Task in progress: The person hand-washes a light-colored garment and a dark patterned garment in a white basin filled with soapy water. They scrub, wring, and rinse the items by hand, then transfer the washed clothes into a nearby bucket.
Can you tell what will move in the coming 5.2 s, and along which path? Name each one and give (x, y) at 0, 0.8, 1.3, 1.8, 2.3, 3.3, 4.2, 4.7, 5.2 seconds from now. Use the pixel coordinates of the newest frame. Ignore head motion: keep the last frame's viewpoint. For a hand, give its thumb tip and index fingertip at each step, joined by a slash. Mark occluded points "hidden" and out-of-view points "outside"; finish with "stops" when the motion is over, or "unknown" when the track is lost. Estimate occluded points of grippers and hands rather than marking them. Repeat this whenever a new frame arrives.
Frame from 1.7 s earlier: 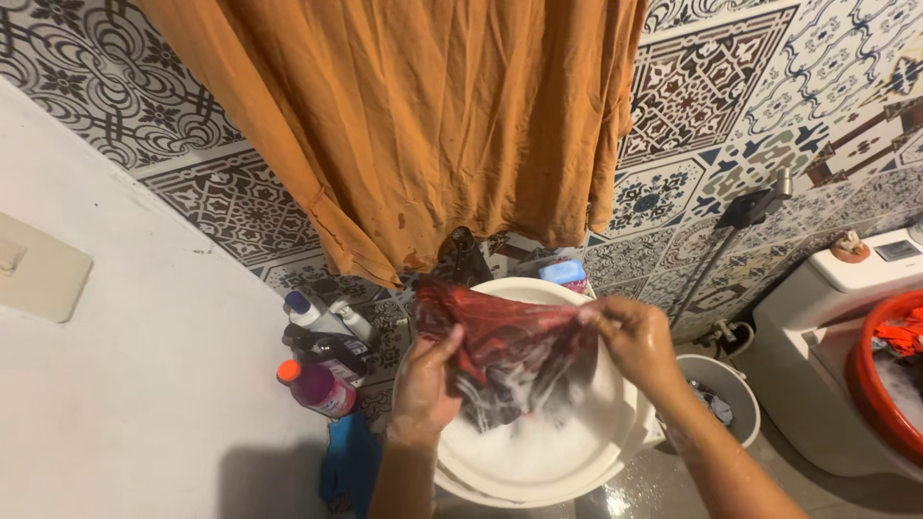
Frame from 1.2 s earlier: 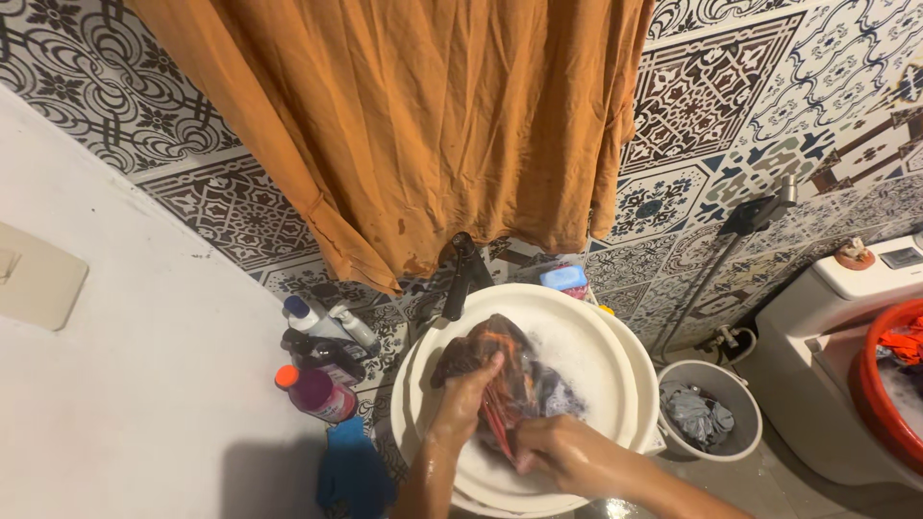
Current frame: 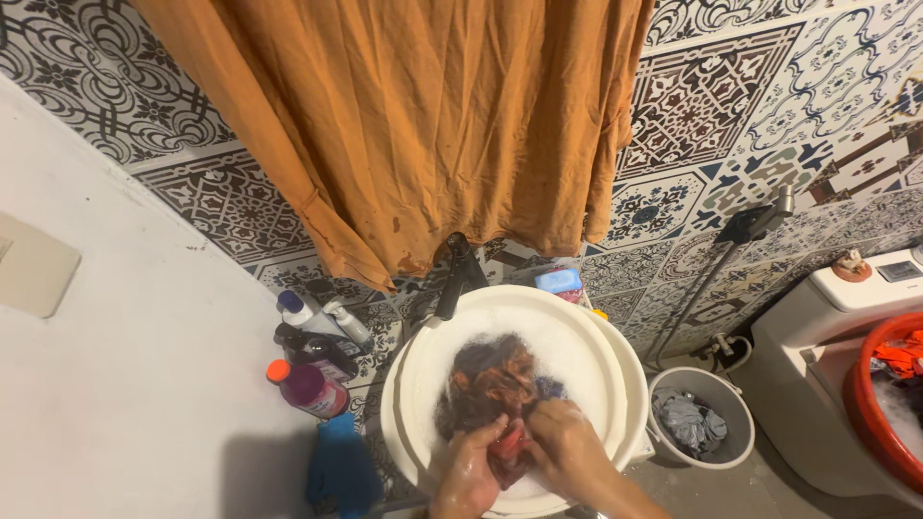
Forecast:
dark red patterned garment: (498, 395) (514, 416) (509, 407) (501, 407) (507, 385) (505, 332) (531, 372) (528, 378) (531, 384)
left hand: (493, 414)/(507, 417) (491, 365)/(508, 357) (488, 400)/(495, 379) (467, 379)/(481, 375) (512, 339)/(516, 331) (455, 315)/(484, 296) (504, 344)/(526, 337) (515, 346)/(521, 344) (536, 355)/(512, 327)
right hand: (525, 446)/(526, 426) (555, 378)/(549, 361) (574, 317)/(564, 316) (544, 381)/(526, 337) (494, 360)/(497, 342) (550, 362)/(559, 318) (474, 383)/(484, 392) (496, 302)/(512, 307) (519, 337)/(518, 325)

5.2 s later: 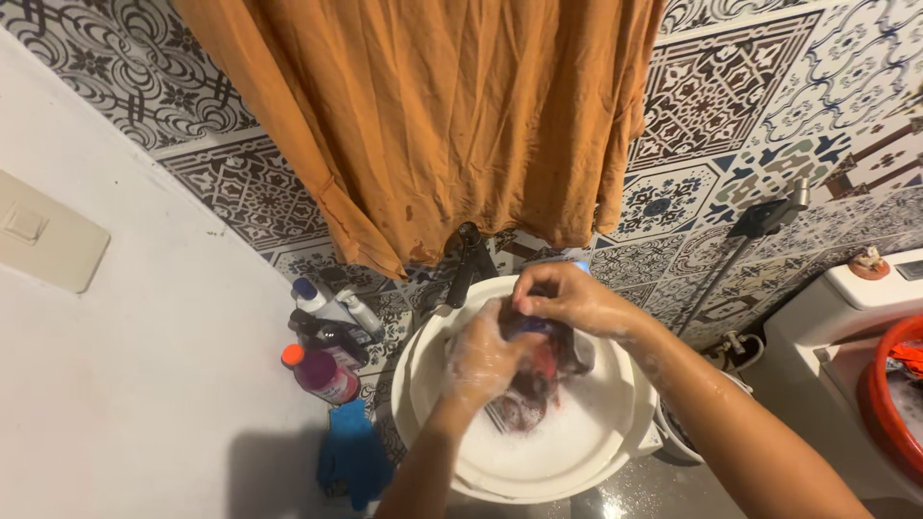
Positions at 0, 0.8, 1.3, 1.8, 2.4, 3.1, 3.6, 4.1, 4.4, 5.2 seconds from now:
dark red patterned garment: (537, 363) (517, 362) (520, 355) (504, 351) (516, 351) (524, 367) (480, 334) (505, 351) (499, 350) (492, 343)
left hand: (542, 335)/(518, 307) (525, 320)/(533, 315) (523, 330)/(530, 322) (514, 361)/(488, 342) (523, 328)/(535, 318) (508, 318)/(524, 310) (438, 312)/(456, 295) (527, 334)/(547, 332) (523, 325)/(545, 329) (407, 317)/(434, 304)
right hand: (526, 318)/(524, 307) (513, 308)/(517, 312) (494, 333)/(503, 324) (547, 378)/(525, 346) (527, 298)/(532, 319) (519, 295)/(529, 304) (559, 384)/(549, 359) (524, 319)/(524, 320) (518, 305)/(515, 314) (594, 347)/(580, 336)

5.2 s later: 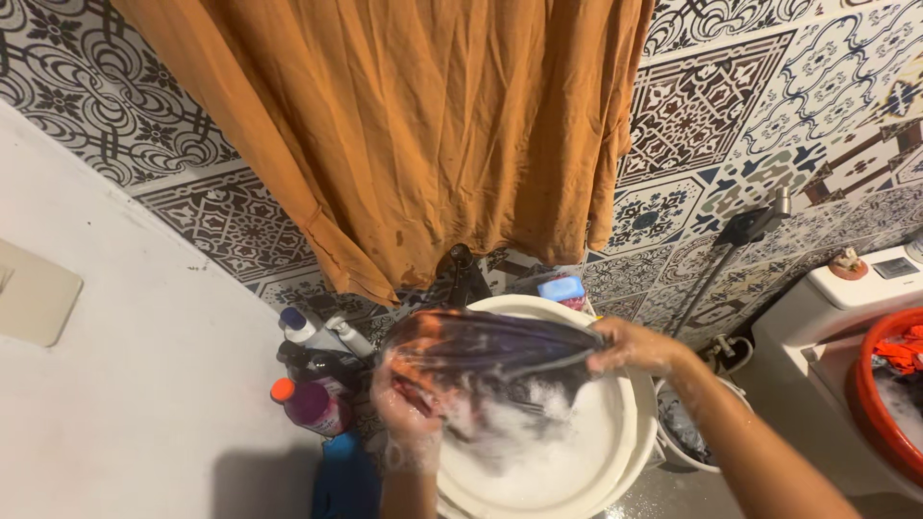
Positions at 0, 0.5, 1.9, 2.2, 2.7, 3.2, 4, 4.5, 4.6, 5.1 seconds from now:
dark red patterned garment: (490, 366) (511, 360) (532, 375) (523, 363) (516, 385) (533, 364) (516, 374) (524, 390) (518, 372) (520, 389)
left hand: (403, 345)/(430, 330) (510, 339)/(530, 337) (430, 394)/(432, 360) (494, 350)/(512, 340) (499, 346)/(512, 338) (492, 292)/(508, 288) (497, 369)/(520, 351) (496, 353)/(522, 342) (492, 348)/(519, 337) (501, 358)/(528, 356)
right hand: (592, 364)/(576, 353) (521, 325)/(517, 332) (640, 312)/(621, 302) (510, 355)/(514, 349) (506, 314)/(510, 333) (559, 298)/(546, 294) (519, 388)/(514, 366) (516, 322)/(518, 319) stops

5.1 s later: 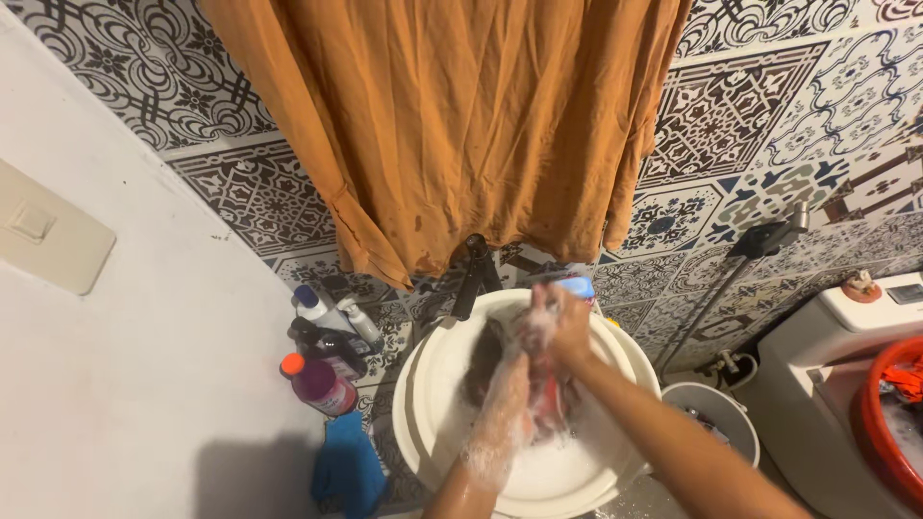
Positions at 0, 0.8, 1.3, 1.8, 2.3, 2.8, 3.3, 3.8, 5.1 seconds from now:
dark red patterned garment: (531, 375) (518, 366) (521, 358) (529, 376) (545, 352) (513, 374) (509, 362) (507, 362) (526, 392)
left hand: (515, 342)/(541, 342) (491, 343)/(509, 337) (510, 328)/(527, 326) (520, 331)/(536, 323) (533, 380)/(507, 366) (470, 354)/(502, 333) (504, 362)/(523, 334) (529, 329)/(535, 322) (554, 430)/(550, 414)
right hand: (525, 308)/(531, 306) (560, 383)/(538, 341) (503, 343)/(512, 335) (526, 317)/(521, 330) (552, 280)/(556, 305) (552, 398)/(540, 346) (517, 360)/(518, 358) (528, 313)/(528, 323) (559, 381)/(554, 365)

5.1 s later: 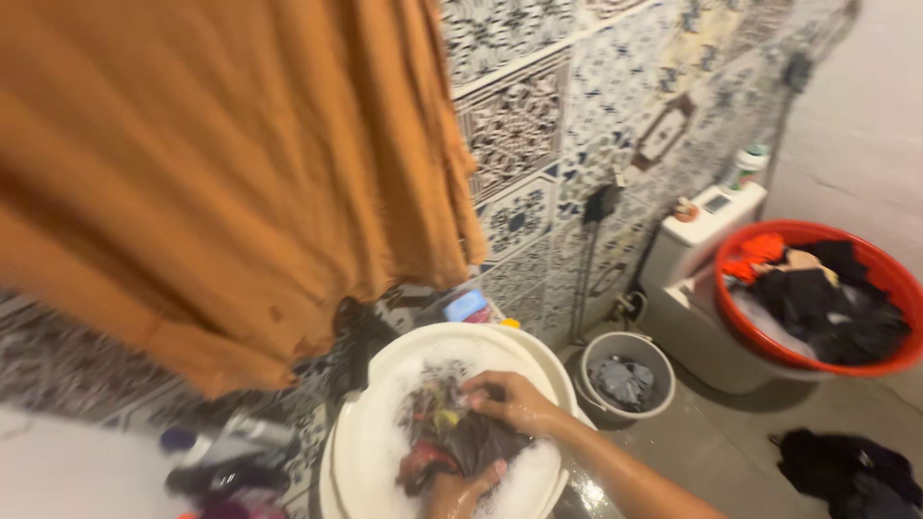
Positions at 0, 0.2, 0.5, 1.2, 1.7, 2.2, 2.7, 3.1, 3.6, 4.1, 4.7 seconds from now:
dark red patterned garment: (454, 432) (459, 444) (452, 433) (426, 410) (435, 422) (464, 412) (410, 412) (427, 420) (422, 423) (441, 417) (427, 420)
left hand: (494, 454)/(488, 439) (493, 441)/(488, 431) (460, 414)/(463, 405) (392, 371)/(413, 351) (384, 365)/(411, 345) (446, 413)/(463, 397) (359, 444)/(367, 379) (441, 382)/(453, 370) (438, 370)/(447, 363) (451, 440)/(446, 435) (408, 403)/(426, 386)
right hand: (475, 408)/(467, 394) (475, 406)/(468, 398) (481, 397)/(472, 407) (439, 402)/(435, 403) (417, 390)/(417, 397) (457, 356)/(462, 320) (506, 404)/(484, 373) (432, 425)/(436, 412) (432, 376)/(442, 389) (459, 349)/(457, 337) (455, 363)/(450, 362)

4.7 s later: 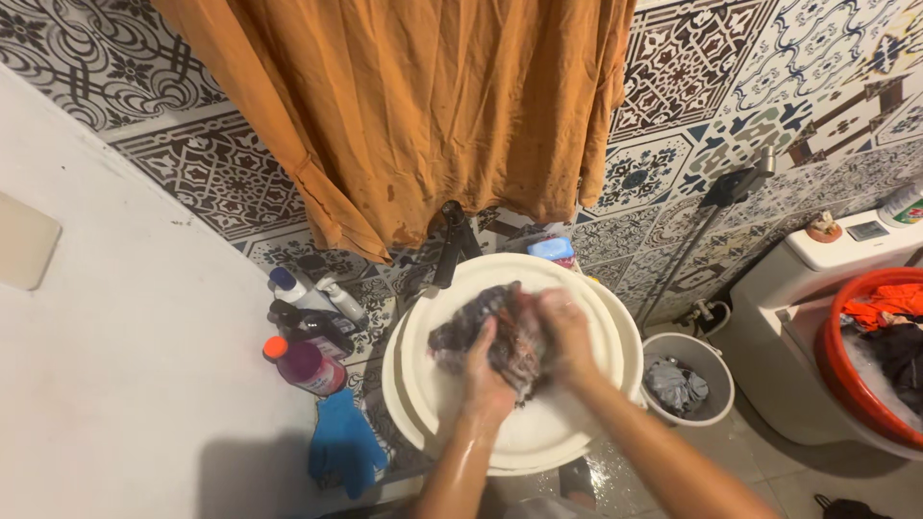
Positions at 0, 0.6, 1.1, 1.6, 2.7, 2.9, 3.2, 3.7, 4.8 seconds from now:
dark red patterned garment: (498, 339) (514, 338) (506, 332) (506, 348) (519, 351) (503, 319) (506, 352) (502, 347) (494, 333)
left hand: (489, 317)/(508, 310) (520, 299)/(529, 307) (479, 344)/(481, 332) (473, 318)/(473, 298) (488, 314)/(511, 314) (491, 319)/(500, 332) (443, 326)/(467, 317) (529, 317)/(539, 321) (504, 330)/(500, 320)
right hand: (542, 300)/(535, 298) (522, 261)/(523, 289) (559, 333)/(566, 305) (542, 369)/(537, 329) (545, 242)/(547, 266) (551, 299)/(544, 266) (584, 316)/(568, 303) (508, 299)/(504, 315) (519, 348)/(518, 335)

